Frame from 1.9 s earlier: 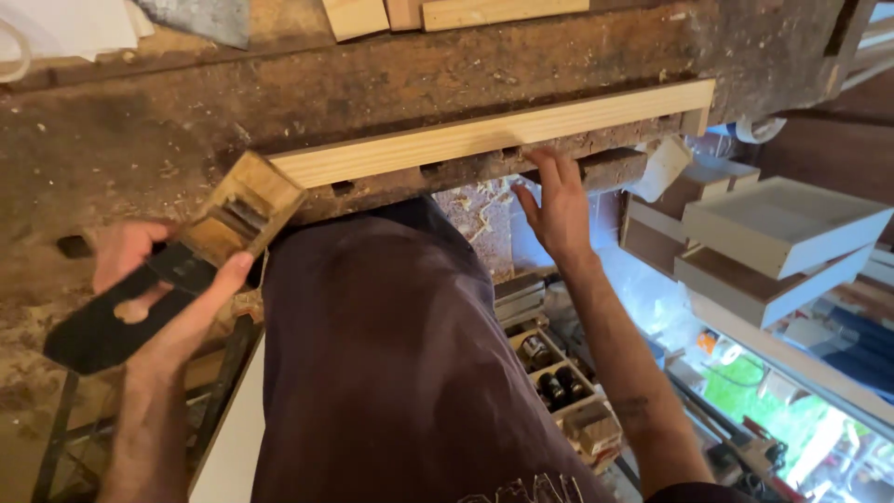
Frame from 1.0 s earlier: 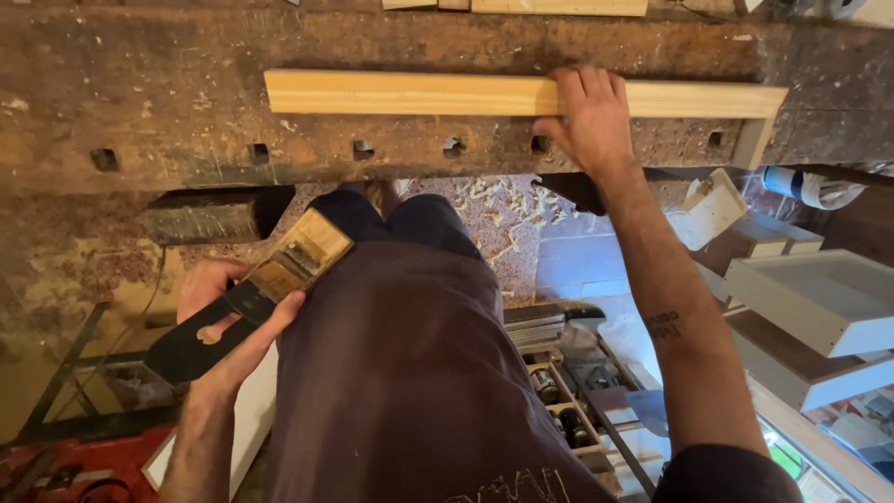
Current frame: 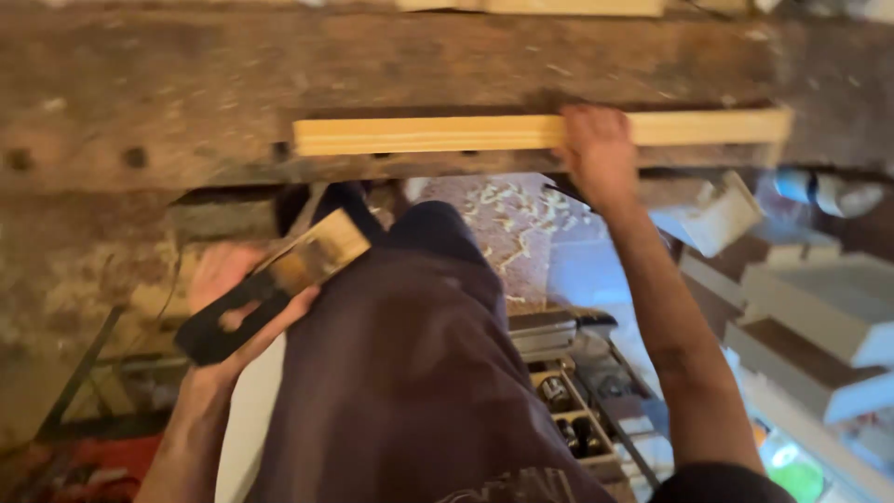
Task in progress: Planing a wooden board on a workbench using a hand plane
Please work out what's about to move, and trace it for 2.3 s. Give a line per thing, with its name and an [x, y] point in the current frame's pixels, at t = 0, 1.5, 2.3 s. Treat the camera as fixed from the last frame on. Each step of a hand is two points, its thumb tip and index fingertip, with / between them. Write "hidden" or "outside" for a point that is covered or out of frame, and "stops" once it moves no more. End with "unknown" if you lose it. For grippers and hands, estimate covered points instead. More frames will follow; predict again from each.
wooden hand plane: [296, 272] [600, 99] [760, 148]
long pine board: [538, 131] [694, 71] [694, 71]
left hand: [311, 288]/[277, 267] [622, 85]/[611, 68] [752, 165]/[761, 116]
right hand: [550, 153]/[565, 108] [591, 123]/[590, 101] [762, 164]/[772, 158]

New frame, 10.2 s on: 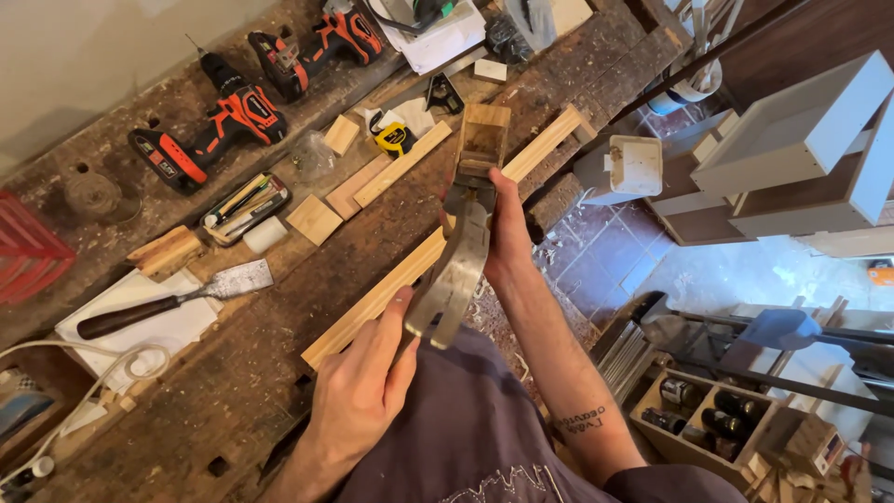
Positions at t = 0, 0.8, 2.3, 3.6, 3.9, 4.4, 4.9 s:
wooden hand plane: [479, 161] [453, 169] [423, 250] [272, 388] [326, 352] [511, 168] [624, 78]
steel claw hammer: [450, 279] [435, 280] [56, 203] hidden hidden hidden hidden
left hand: [414, 341]/[400, 296] [397, 338]/[386, 291] [98, 243]/[57, 219] [279, 399]/[274, 359] [298, 367]/[312, 343] [512, 167]/[506, 145] [608, 105]/[616, 67]
right hand: [493, 169]/[460, 170] [468, 178]/[433, 184] [438, 243]/[406, 245] [283, 394]/[282, 358] [312, 317]/[315, 323] [507, 177]/[510, 172] [629, 113]/[642, 81]

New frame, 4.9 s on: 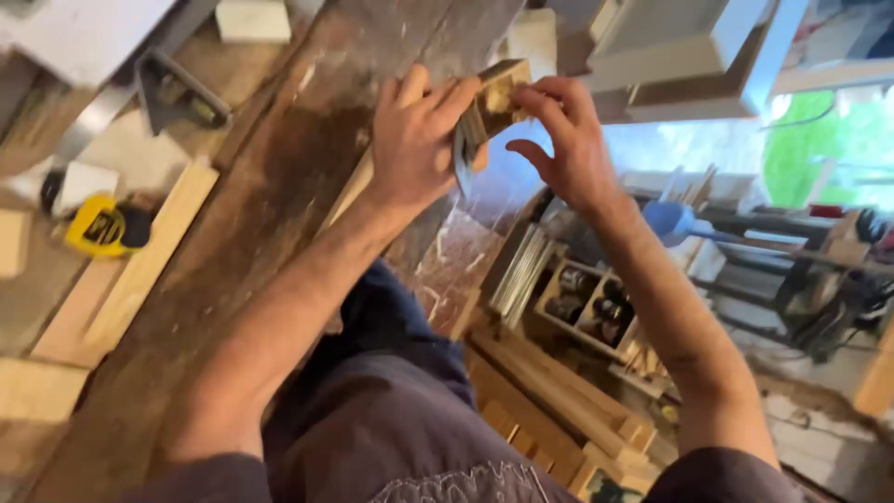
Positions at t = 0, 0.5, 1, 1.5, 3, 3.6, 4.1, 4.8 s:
wooden hand plane: [489, 109] outside outside [392, 192] outside [480, 123] outside [294, 326]
left hand: [472, 160]/[473, 102] outside outside [406, 191]/[396, 147] [253, 496]/[244, 463] [488, 159]/[475, 101] outside [299, 304]/[285, 273]
right hand: [506, 160]/[519, 111] [558, 335]/[567, 327] outside [384, 222]/[414, 184] outside/[261, 452] [493, 155]/[497, 104] [471, 348]/[526, 326] [313, 324]/[304, 296]

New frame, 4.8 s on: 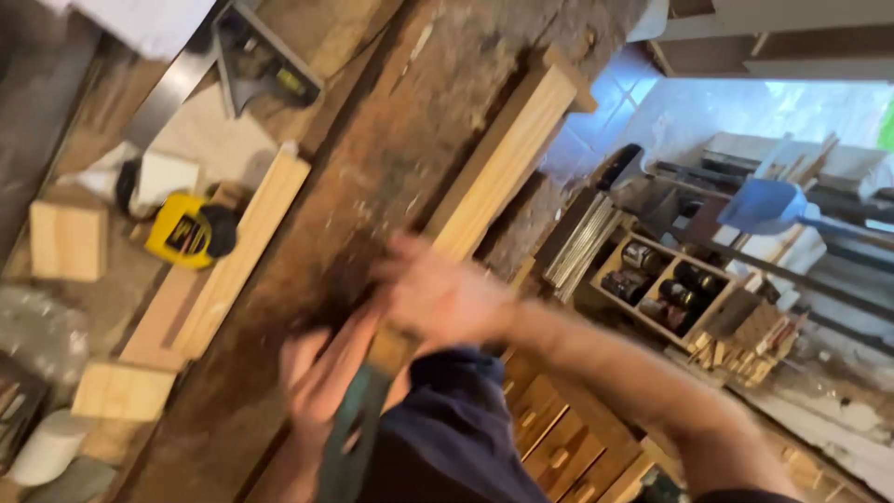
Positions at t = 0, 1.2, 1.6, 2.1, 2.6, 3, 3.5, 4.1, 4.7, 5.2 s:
wooden hand plane: [387, 356] outside [362, 424] [711, 71] [438, 435] outside [750, 13] [416, 483] outside outside
long pine board: [468, 217] [468, 217] [468, 217] [468, 217] [468, 217] [468, 217] [468, 217] [468, 217] [468, 217] [397, 297]
left hand: [398, 342]/[383, 303] outside [363, 419]/[342, 385] [681, 102]/outside [456, 441]/[431, 397] [322, 494]/[291, 476] [786, 8]/outside outside/[409, 468] outside outside
right hand: [407, 356]/[388, 302] outside [376, 381]/[362, 382] [722, 35]/outside [445, 464]/[433, 380] [312, 493]/[294, 464] outside [428, 502]/[427, 443] outside/[430, 502] outside

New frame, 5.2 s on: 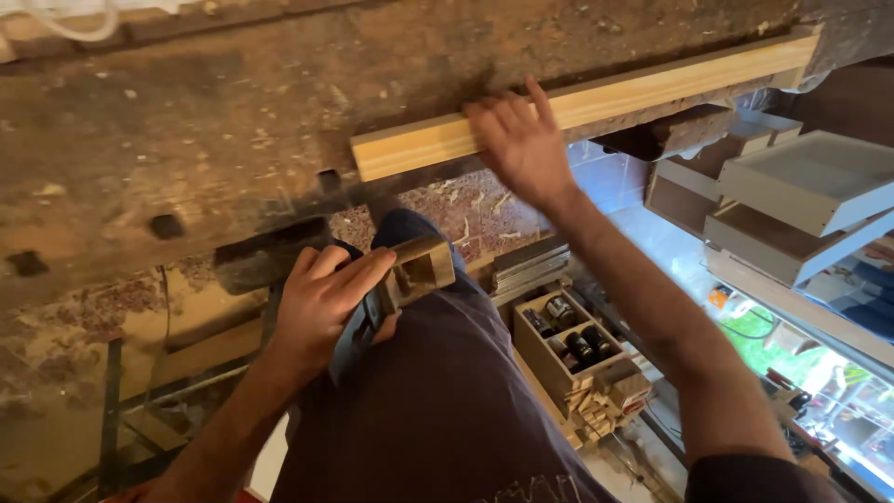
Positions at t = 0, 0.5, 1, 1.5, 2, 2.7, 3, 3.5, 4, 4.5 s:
wooden hand plane: [405, 277] [236, 233] [361, 132] [781, 70] [532, 215] [289, 121] [347, 90] [823, 45] [594, 198] [359, 196]
long pine board: [594, 102] [576, 79] stops
left hand: [400, 312]/[388, 255] [235, 250]/[235, 191] [360, 130]/[369, 90] [750, 112]/[780, 60] [524, 239]/[538, 193] [288, 149]/[279, 82] [327, 57]/[355, 43] [802, 76]/[833, 25] [585, 225]/[597, 180] [341, 234]/[335, 180]
right hand: [469, 146]/[473, 99] [266, 263]/[267, 182] [367, 140]/[380, 104] [752, 108]/[793, 52] [518, 244]/[555, 191] [284, 138]/[316, 76] [360, 108]/[371, 62] [795, 77]/[838, 28] [639, 260]/[627, 241] [407, 233]/[431, 154]

